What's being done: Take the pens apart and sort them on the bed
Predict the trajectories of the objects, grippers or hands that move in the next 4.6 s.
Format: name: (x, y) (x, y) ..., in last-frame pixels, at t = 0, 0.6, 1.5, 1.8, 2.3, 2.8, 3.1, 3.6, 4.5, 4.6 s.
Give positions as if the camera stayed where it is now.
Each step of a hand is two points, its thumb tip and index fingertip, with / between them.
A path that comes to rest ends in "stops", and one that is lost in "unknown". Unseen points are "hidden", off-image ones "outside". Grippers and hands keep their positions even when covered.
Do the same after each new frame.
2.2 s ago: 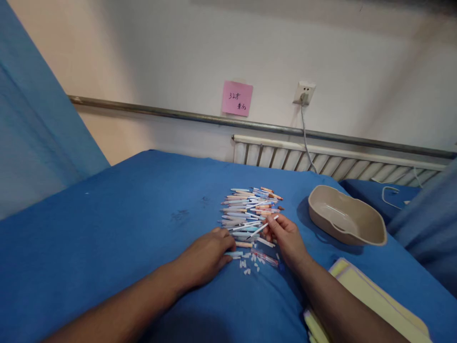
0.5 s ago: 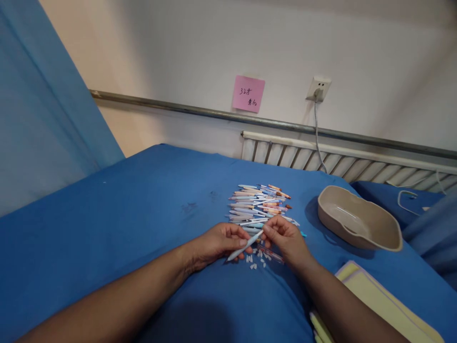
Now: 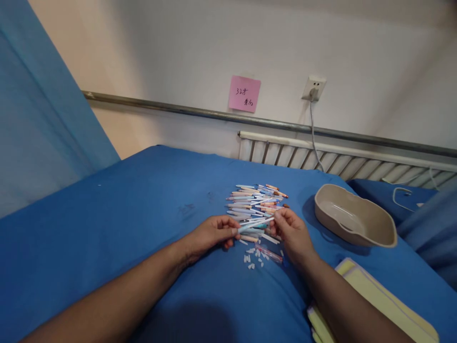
light blue pen barrel: (244, 228) (234, 231) (247, 238) (239, 229) (238, 227) (240, 235) (230, 222) (231, 223) (233, 225) (233, 226)
white pen refill: (264, 221) (259, 229) (281, 231) (274, 234) (267, 214) (264, 237) (277, 225) (274, 222) (266, 227) (268, 230)
left hand: (241, 232)/(240, 230) (248, 237)/(240, 241) (247, 241)/(255, 241) (246, 232)/(251, 230) (247, 229)/(250, 232) (254, 242)/(247, 245) (244, 221)/(243, 229) (244, 224)/(242, 228) (246, 229)/(242, 231) (248, 230)/(243, 230)
right hand: (276, 214)/(275, 220) (269, 218)/(270, 223) (275, 233)/(271, 234) (270, 234)/(263, 232) (270, 229)/(266, 229) (258, 243)/(252, 242) (271, 223)/(260, 220) (276, 220)/(265, 222) (264, 226)/(252, 227) (262, 228)/(250, 230)

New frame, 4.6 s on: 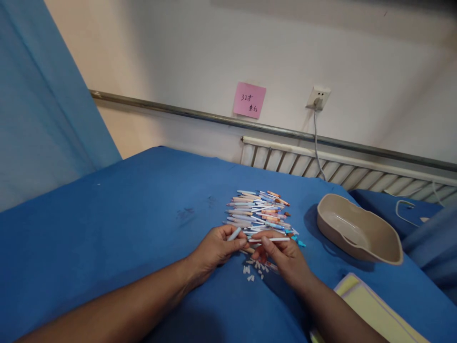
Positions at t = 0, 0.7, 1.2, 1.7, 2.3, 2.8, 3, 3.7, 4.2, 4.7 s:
light blue pen barrel: (234, 234) (247, 238) (247, 239) (249, 251) (241, 263) (238, 264) (237, 263) (234, 252) (230, 249) (230, 247)
white pen refill: (271, 240) (279, 231) (278, 232) (273, 240) (263, 246) (255, 248) (253, 249) (248, 235) (248, 231) (247, 228)
left hand: (250, 240)/(244, 239) (248, 241)/(249, 249) (249, 244)/(253, 249) (252, 254)/(257, 260) (256, 255)/(258, 270) (254, 252)/(257, 263) (253, 254)/(258, 257) (248, 239)/(252, 240) (246, 235)/(247, 238) (245, 233)/(247, 236)
right hand: (264, 238)/(252, 239) (276, 230)/(265, 232) (274, 232)/(264, 236) (270, 234)/(262, 232) (258, 248)/(259, 250) (262, 241)/(263, 246) (261, 244)/(263, 248) (266, 250)/(271, 251) (265, 265)/(264, 259) (265, 268)/(261, 259)

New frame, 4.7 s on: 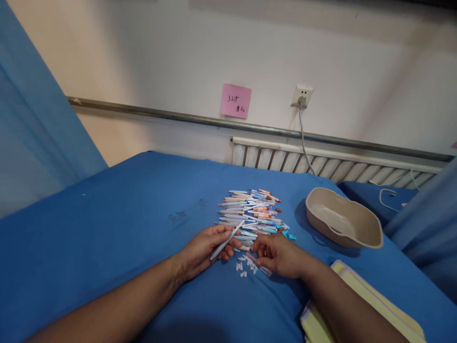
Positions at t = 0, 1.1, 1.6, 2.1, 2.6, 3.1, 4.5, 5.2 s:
light blue pen barrel: (221, 248) (213, 235) (213, 235) (214, 235) (215, 238) (217, 242) (230, 242) (233, 249)
white pen refill: (238, 228) (226, 214) (226, 213) (227, 214) (231, 217) (233, 222) (241, 236) hidden
turquoise pen upper barrel: hidden hidden hidden hidden hidden (264, 230) (268, 227) (256, 242)
left hand: (235, 232)/(238, 235) (224, 222)/(224, 220) (224, 221)/(224, 221) (226, 221)/(226, 221) (230, 225)/(230, 225) (232, 228)/(233, 230) (240, 244)/(241, 240) (243, 253)/(249, 252)
right hand: (257, 265)/(253, 256) (271, 219)/(273, 225) (278, 215)/(274, 214) (283, 223)/(284, 228) (268, 234)/(268, 233) (264, 234)/(266, 234) (265, 230)/(265, 228) (254, 245)/(252, 244)

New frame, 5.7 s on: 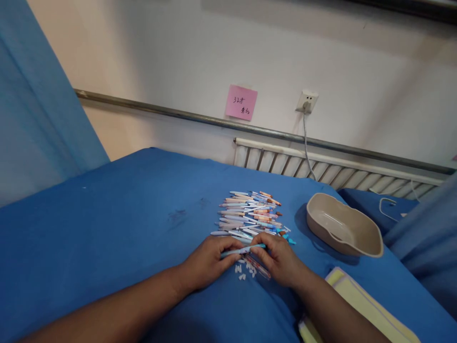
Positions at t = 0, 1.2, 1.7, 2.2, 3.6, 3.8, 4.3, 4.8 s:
light blue pen barrel: (231, 252) (233, 254) (228, 243) (238, 248) (238, 251) (234, 249) (225, 259) (224, 257)
turquoise pen upper barrel: (255, 247) (253, 255) (250, 247) (255, 250) (249, 245) (248, 245) (236, 226) (235, 223)
left hand: (242, 256)/(248, 255) (243, 261)/(248, 245) (243, 250)/(236, 242) (241, 243)/(234, 247) (245, 259)/(243, 260) (243, 255)/(241, 257) (235, 232)/(241, 238) (236, 232)/(236, 236)
right hand: (254, 249)/(253, 252) (247, 261)/(246, 254) (252, 251)/(251, 253) (251, 255)/(249, 252) (245, 255)/(247, 242) (248, 252)/(248, 246) (254, 241)/(251, 243) (278, 219)/(272, 228)

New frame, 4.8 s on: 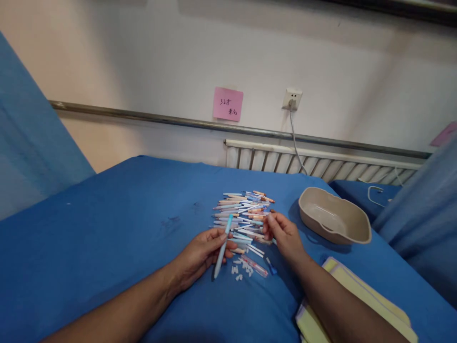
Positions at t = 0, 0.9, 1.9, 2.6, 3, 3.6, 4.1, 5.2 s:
light blue pen barrel: (219, 261) (232, 246) (229, 246) (218, 245) (231, 232) (232, 232) (231, 233) (234, 241)
turquoise pen upper barrel: (228, 226) (241, 237) (235, 239) (232, 227) (238, 222) (241, 223) (241, 227) (247, 235)
blue pen push button: (273, 269) (273, 269) (273, 269) (273, 269) (273, 269) (275, 256) (258, 209) (277, 227)
left hand: (230, 235)/(231, 238) (238, 247)/(236, 250) (235, 251)/(232, 247) (229, 229)/(232, 238) (237, 226)/(237, 238) (239, 229)/(237, 237) (240, 234)/(237, 238) (243, 242)/(242, 245)
right hand: (270, 217)/(265, 227) (268, 260)/(276, 259) (269, 263)/(271, 259) (283, 217)/(286, 223) (278, 222)/(280, 229) (280, 262)/(280, 260) (259, 214)/(260, 215) (262, 230)/(256, 227)

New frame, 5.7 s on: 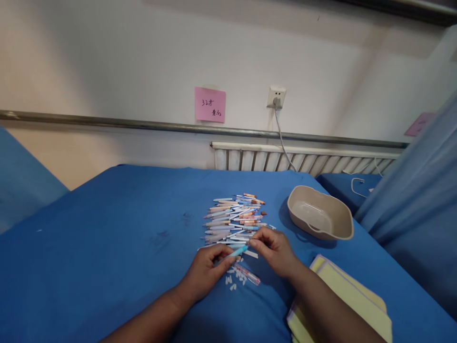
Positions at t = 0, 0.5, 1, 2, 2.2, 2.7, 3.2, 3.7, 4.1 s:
blue pen push button: (251, 242) (254, 242) (250, 239) (254, 230) (251, 238) (253, 238) (252, 238) (247, 240) (248, 239)
beige plastic basin: (321, 213) (321, 213) (321, 213) (321, 213) (321, 213) (321, 213) (321, 213) (324, 210) (312, 211)
right hand: (251, 242)/(255, 249) (253, 239)/(260, 258) (254, 241)/(250, 236) (262, 230)/(254, 231) (255, 237)/(251, 237) (259, 230)/(251, 232) (254, 231)/(253, 242) (297, 218)/(294, 207) (303, 230)/(296, 227)

